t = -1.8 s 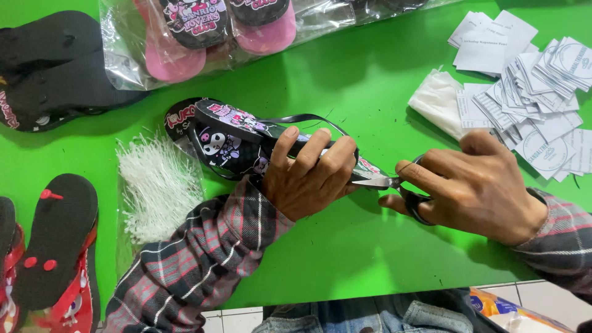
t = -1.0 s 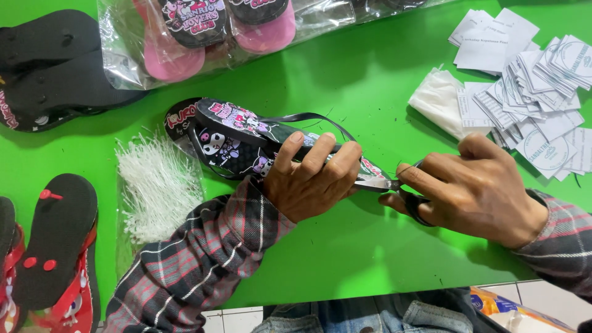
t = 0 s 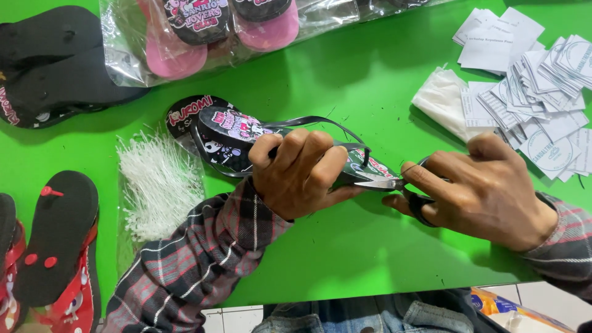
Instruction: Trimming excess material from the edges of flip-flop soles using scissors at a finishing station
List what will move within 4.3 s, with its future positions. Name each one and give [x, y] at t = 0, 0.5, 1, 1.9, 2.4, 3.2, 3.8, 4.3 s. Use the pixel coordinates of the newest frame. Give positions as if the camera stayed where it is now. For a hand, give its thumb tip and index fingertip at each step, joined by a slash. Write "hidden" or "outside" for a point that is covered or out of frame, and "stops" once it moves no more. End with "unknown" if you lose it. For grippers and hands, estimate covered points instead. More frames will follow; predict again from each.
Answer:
black cartoon-print flip-flop: [296, 148] [296, 148] [297, 150] [297, 154] [295, 154] [313, 151] [334, 147] [312, 146]
black-handled scissors: [401, 185] [402, 183] [400, 186] [399, 191] [398, 188] [444, 161] [470, 119] [446, 146]
left hand: [368, 186]/[342, 152] [369, 188]/[338, 153] [375, 175]/[347, 156] [352, 163]/[359, 175] [363, 170]/[354, 171] [380, 187]/[369, 137] [349, 153]/[354, 143] [351, 151]/[332, 135]
right hand: [395, 193]/[407, 168] [392, 189]/[410, 168] [390, 192]/[409, 169] [384, 199]/[400, 168] [410, 185]/[404, 171] [413, 171]/[416, 142] [430, 138]/[428, 119] [417, 156]/[422, 130]

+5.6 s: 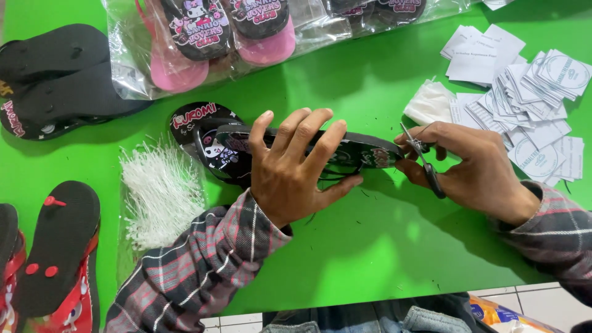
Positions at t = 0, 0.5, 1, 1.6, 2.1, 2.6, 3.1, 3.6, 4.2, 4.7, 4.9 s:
black cartoon-print flip-flop: [313, 148] [304, 148] [303, 145] [301, 146] [298, 147] [297, 150] [297, 150] [298, 149] [297, 150] [296, 151] [304, 157]
black-handled scissors: [422, 157] [409, 163] [405, 174] [402, 180] [399, 184] [398, 184] [399, 187] [396, 187] [396, 187] [401, 176] [407, 174]
left hand: [365, 177]/[341, 125] [360, 170]/[331, 143] [351, 166]/[330, 151] [355, 168]/[335, 157] [346, 171]/[338, 160] [344, 173]/[342, 164] [345, 170]/[341, 163] [343, 172]/[340, 164] [344, 171]/[341, 163] [349, 169]/[335, 158] [360, 181]/[336, 158]
right hand: [399, 168]/[402, 142] [401, 180]/[398, 147] [402, 179]/[401, 158] [395, 184]/[404, 166] [394, 188]/[403, 168] [387, 191]/[404, 167] [388, 193]/[402, 168] [391, 191]/[401, 168] [385, 193]/[401, 172] [386, 190]/[397, 163] [389, 184]/[402, 166]

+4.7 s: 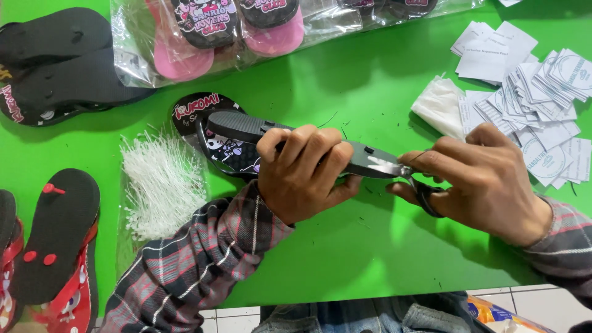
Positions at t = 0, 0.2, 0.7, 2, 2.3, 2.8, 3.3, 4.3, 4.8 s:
black cartoon-print flip-flop: [303, 144] [310, 151] [346, 99] [329, 119] [338, 115] [325, 120] [328, 121] [333, 121] [335, 123]
black-handled scissors: [408, 173] [414, 171] [468, 119] [428, 156] [443, 137] [425, 150] [396, 154] [389, 156] [386, 156]
left hand: [357, 164]/[343, 153] [368, 176]/[344, 152] [304, 107]/[231, 58] [268, 109]/[255, 79] [288, 129]/[263, 81] [293, 142]/[259, 91] [294, 144]/[262, 96] [298, 146]/[267, 98] [299, 147]/[270, 99]
right hand: [392, 186]/[405, 159] [395, 180]/[409, 162] [451, 153]/[439, 129] [420, 150]/[418, 139] [428, 139]/[437, 124] [415, 178]/[414, 124] [406, 180]/[404, 145] [404, 170]/[394, 141] [400, 174]/[391, 141]

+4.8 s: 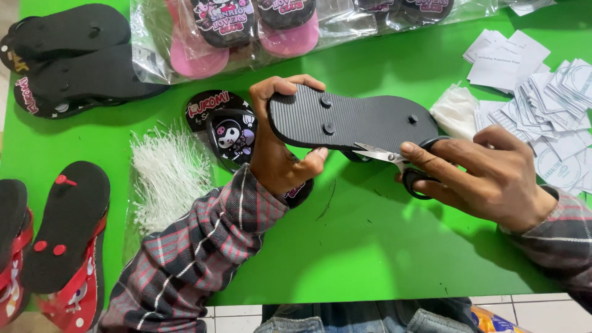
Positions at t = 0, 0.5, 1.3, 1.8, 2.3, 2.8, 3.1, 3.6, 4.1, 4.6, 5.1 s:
black cartoon-print flip-flop: [353, 124] [355, 124] [359, 135] [363, 113] [326, 122] stops
black-handled scissors: [401, 160] [399, 163] [457, 110] [465, 131] [418, 155] [417, 160] [411, 162] [410, 161] [407, 160] stops
left hand: [316, 147]/[290, 99] [318, 151]/[292, 98] [307, 161]/[287, 96] [316, 104]/[291, 77] [298, 107]/[262, 80] [297, 109]/[261, 82] [301, 113]/[261, 85] [302, 114]/[262, 85] [304, 116]/[262, 86] stops
right hand: [414, 178]/[407, 145] [415, 182]/[406, 146] [444, 146]/[457, 89] [474, 137]/[476, 108] [428, 178]/[428, 139] [427, 179]/[421, 144] [420, 183]/[417, 147] [422, 181]/[415, 146] [417, 179]/[411, 145] [419, 179]/[410, 145] [415, 175]/[408, 142]

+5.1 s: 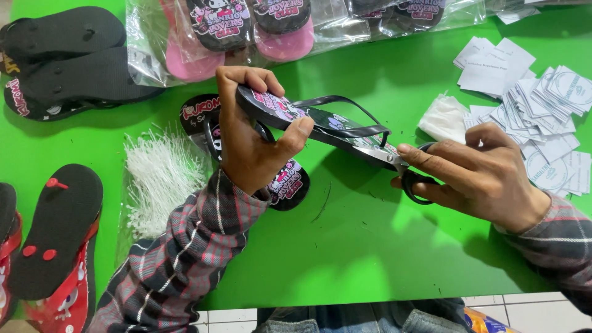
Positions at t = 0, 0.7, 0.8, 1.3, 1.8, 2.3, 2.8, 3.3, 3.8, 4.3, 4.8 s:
black cartoon-print flip-flop: [319, 126] [319, 124] [315, 121] [305, 112] [309, 108] [284, 98] [286, 96] [291, 99] [294, 99] [298, 102] [298, 105]
left hand: [303, 120]/[261, 90] [297, 113]/[255, 86] [288, 104]/[246, 83] [300, 99]/[241, 60] [334, 137]/[282, 71] [295, 118]/[266, 67] [304, 117]/[281, 73] [310, 118]/[281, 81] [310, 117]/[283, 80] [318, 122]/[294, 86] [327, 126]/[292, 99]
right hand: [409, 178]/[402, 146] [413, 177]/[411, 141] [417, 175]/[416, 141] [415, 181]/[411, 149] [406, 178]/[405, 148] [418, 182]/[415, 150] [418, 190]/[415, 154] [403, 187]/[412, 152] stops

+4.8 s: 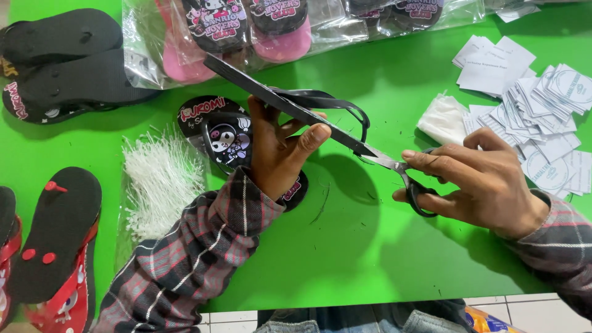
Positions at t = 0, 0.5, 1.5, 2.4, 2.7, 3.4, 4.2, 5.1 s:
black cartoon-print flip-flop: [294, 107] [303, 103] [323, 102] [363, 167] [362, 186] [331, 139] [296, 132] [301, 134]
black-handled scissors: [401, 168] [405, 157] [411, 149] [468, 142] [460, 161] [439, 178] [412, 173] [406, 179]
left hand: [323, 128]/[288, 101] [317, 121]/[285, 106] [315, 122]/[288, 116] [348, 151]/[349, 136] [324, 132]/[361, 137] [294, 147]/[302, 102] [338, 164]/[341, 137] [345, 164]/[340, 127]
right hand: [400, 191]/[407, 155] [404, 185]/[411, 147] [416, 173]/[417, 142] [432, 152]/[477, 119] [464, 139]/[465, 141] [439, 167]/[447, 161] [409, 189]/[417, 154] [399, 188]/[412, 166]

